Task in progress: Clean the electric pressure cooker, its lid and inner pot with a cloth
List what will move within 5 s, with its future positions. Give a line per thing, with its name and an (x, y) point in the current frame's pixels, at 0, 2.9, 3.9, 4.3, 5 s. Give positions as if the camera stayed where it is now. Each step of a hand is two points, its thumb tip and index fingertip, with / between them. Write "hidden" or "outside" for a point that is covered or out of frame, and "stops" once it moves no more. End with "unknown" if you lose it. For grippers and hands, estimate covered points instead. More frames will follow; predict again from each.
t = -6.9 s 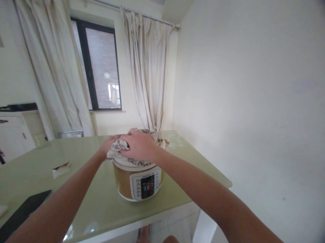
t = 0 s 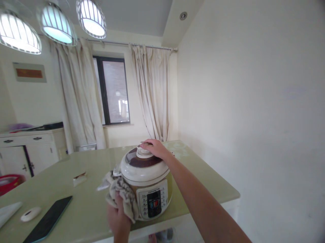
patterned beige and grey cloth: (122, 194) (137, 172) (119, 162) (148, 201) (146, 193)
left hand: (121, 199)/(116, 190) (144, 150)/(142, 152) (117, 152)/(119, 154) (167, 207)/(169, 202) (155, 196)/(158, 187)
right hand: (140, 146)/(140, 146) (146, 149)/(135, 155) (141, 144)/(141, 146) (141, 146)/(142, 144) (141, 147)/(141, 143)

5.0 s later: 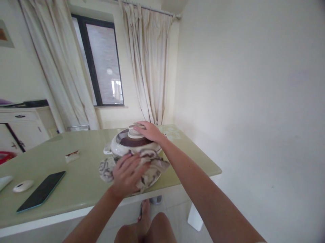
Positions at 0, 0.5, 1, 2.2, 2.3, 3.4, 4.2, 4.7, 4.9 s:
patterned beige and grey cloth: (137, 169) (139, 167) (132, 173) hidden hidden (150, 129) (157, 124) (152, 138) (154, 134)
left hand: (146, 171)/(148, 164) (153, 164)/(157, 162) (129, 173)/(136, 168) unknown
right hand: (133, 127)/(134, 123) (134, 127)/(134, 123) (134, 126)/(135, 123) (135, 123)/(136, 124) (136, 121)/(137, 123) (155, 131)/(155, 114) (150, 123)/(151, 122) (151, 142)/(153, 133) (152, 130)/(157, 126)

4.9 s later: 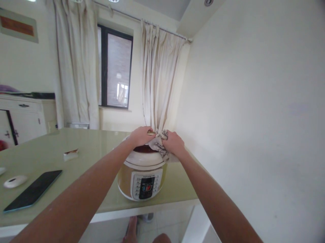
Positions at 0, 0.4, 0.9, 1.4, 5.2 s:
patterned beige and grey cloth: (160, 144) (163, 139) (165, 156) (164, 142) hidden
right hand: (159, 139)/(164, 136) (160, 136)/(162, 133) (163, 149)/(165, 141) (159, 134)/(162, 130) unknown

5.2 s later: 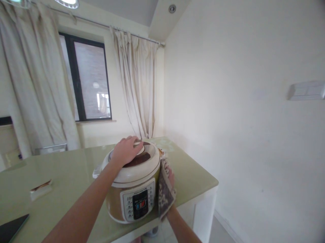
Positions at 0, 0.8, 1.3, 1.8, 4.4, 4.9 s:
patterned beige and grey cloth: hidden hidden (163, 183) (164, 185) (109, 165) (106, 164)
left hand: (141, 142)/(138, 141) (141, 142)/(138, 142) (141, 142)/(138, 142) (141, 142)/(138, 141) (118, 146)/(117, 145) unknown

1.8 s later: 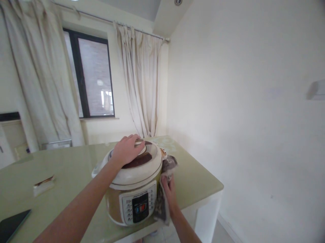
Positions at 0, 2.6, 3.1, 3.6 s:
patterned beige and grey cloth: (166, 187) (109, 164) (107, 164) (104, 163)
left hand: (143, 142)/(140, 140) (119, 146)/(119, 144) unknown
right hand: (160, 179)/(157, 170) (129, 136)/(132, 142) (127, 138)/(129, 142) (125, 140)/(129, 143)

